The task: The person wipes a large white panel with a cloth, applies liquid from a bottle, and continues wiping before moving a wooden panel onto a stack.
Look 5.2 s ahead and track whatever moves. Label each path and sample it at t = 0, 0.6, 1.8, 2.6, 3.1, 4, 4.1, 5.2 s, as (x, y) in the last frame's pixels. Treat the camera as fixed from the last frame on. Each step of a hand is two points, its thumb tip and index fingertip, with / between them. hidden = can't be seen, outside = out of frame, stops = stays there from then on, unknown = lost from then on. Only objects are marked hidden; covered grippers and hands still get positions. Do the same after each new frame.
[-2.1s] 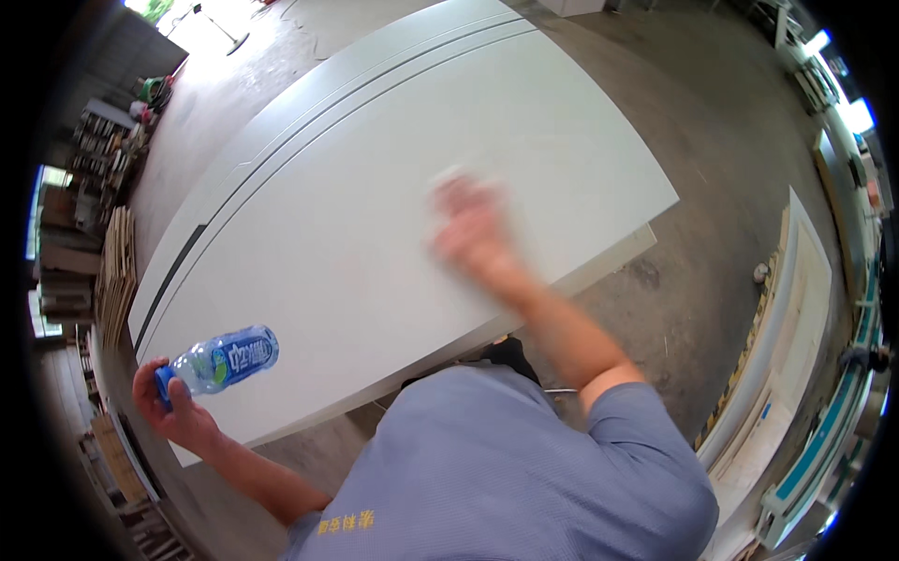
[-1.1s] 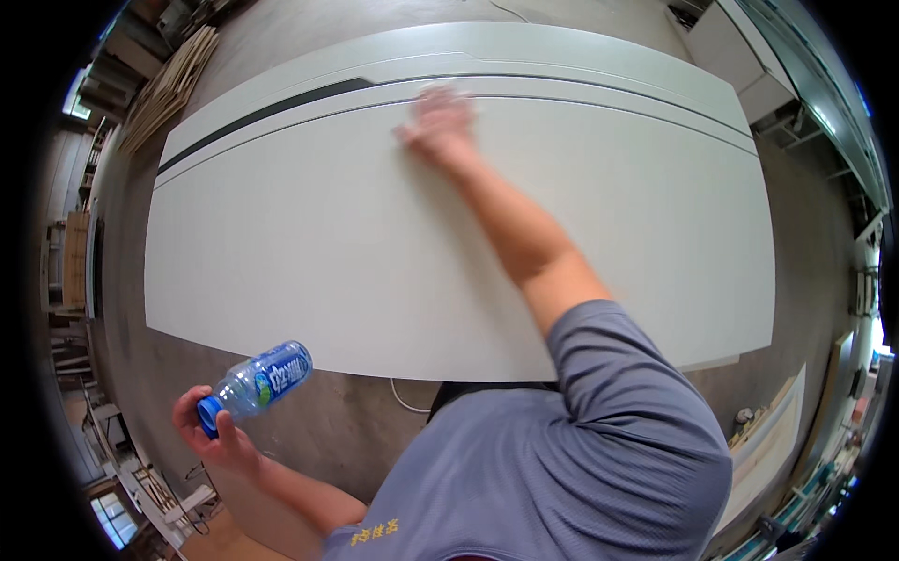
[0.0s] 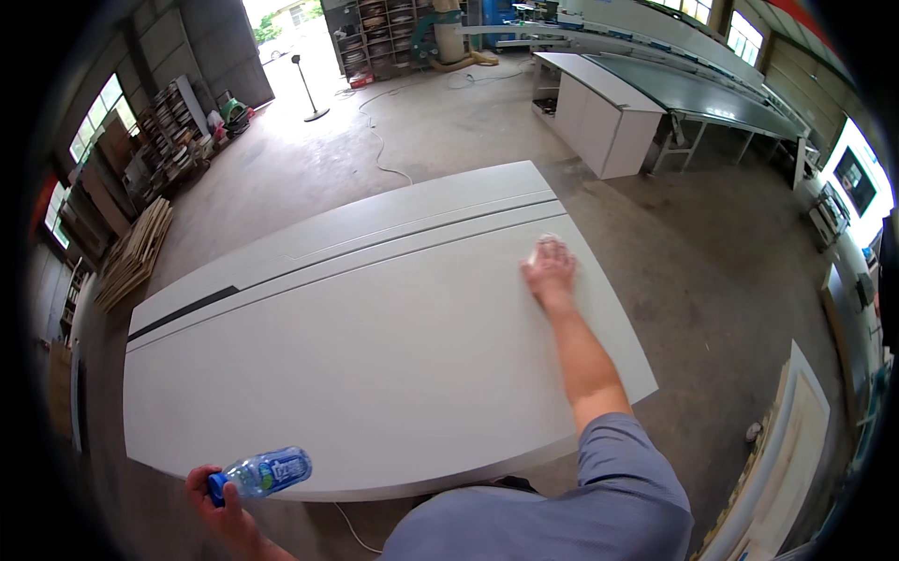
clear plastic bottle with blue label: (263, 474) outside (590, 549) (564, 555) (571, 555) hidden hidden (619, 520)
left hand: (227, 489)/(204, 473) outside (590, 557)/(600, 555) (567, 560)/outside (572, 559)/outside (584, 554)/(588, 557) (584, 555)/(588, 557) (624, 523)/(630, 524)
right hand: (519, 263)/(537, 240) (490, 247)/(492, 236) (460, 227)/(468, 213) (350, 337)/(348, 319) (318, 430)/(309, 414) (336, 546)/(322, 539) (337, 550)/(324, 543) (345, 533)/(333, 530)

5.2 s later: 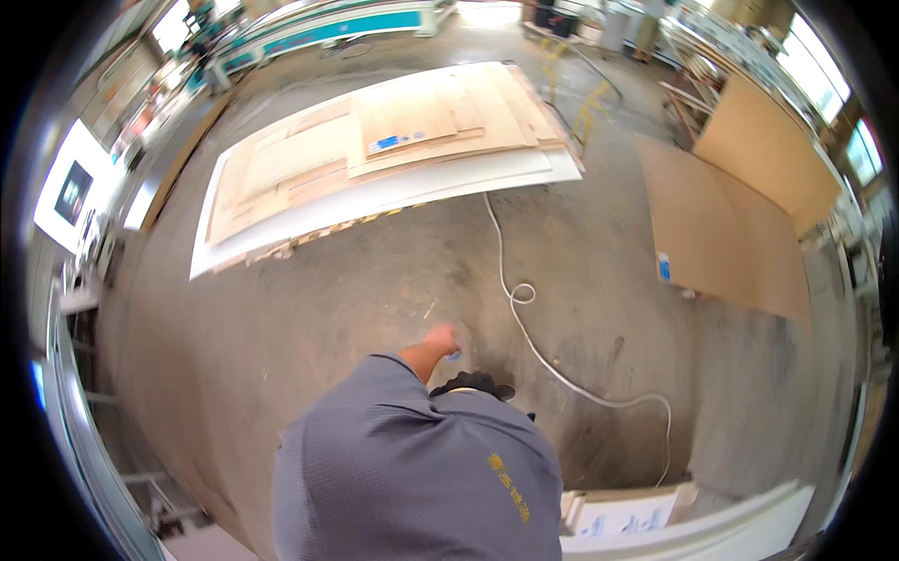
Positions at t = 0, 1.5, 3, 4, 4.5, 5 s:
clear plastic bottle with blue label: (455, 353) (497, 553) outside stops
left hand: (454, 349)/(447, 338) (496, 559)/outside outside (390, 473)/(417, 458) (331, 278)/(335, 272) (355, 170)/(350, 180)
right hand: (673, 495)/(679, 494) outside outside (482, 519)/(507, 519) (462, 433)/(455, 437) (366, 217)/(364, 228)

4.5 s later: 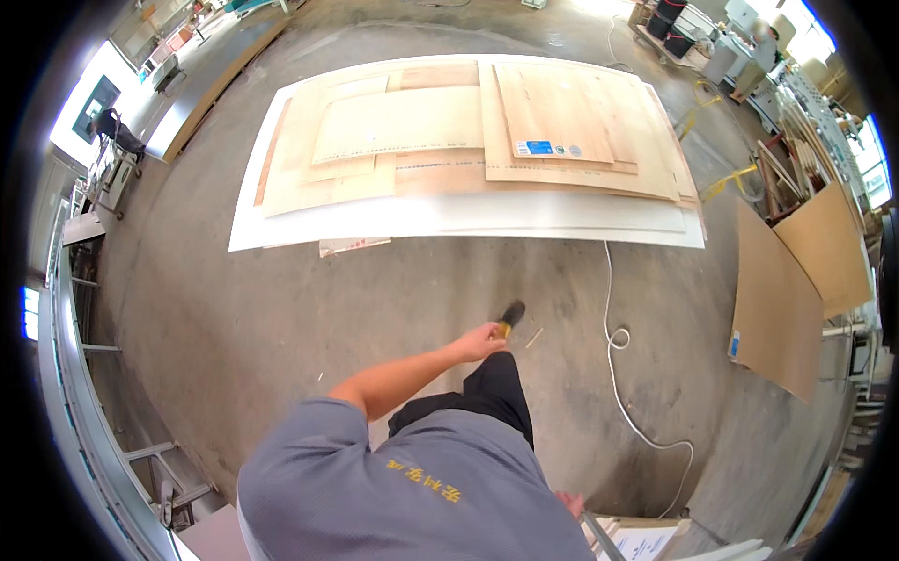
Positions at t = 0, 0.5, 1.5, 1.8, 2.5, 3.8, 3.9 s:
small plywood panels with blue sticker: (559, 115) (559, 115) (527, 101) (442, 118) (362, 114) (380, 100) (380, 100)
left hand: (504, 344)/(497, 327) (504, 172)/(488, 178) (488, 147)/(484, 155) (374, 165)/(372, 167) (300, 181)/(296, 184) (418, 253)/(443, 233) (425, 269)/(454, 251)
right hand: (578, 491)/(563, 488) (539, 261)/(527, 268) (578, 246)/(571, 255) (534, 204)/(517, 222) (399, 183)/(414, 171) (453, 271)/(440, 259) (458, 274)/(446, 257)

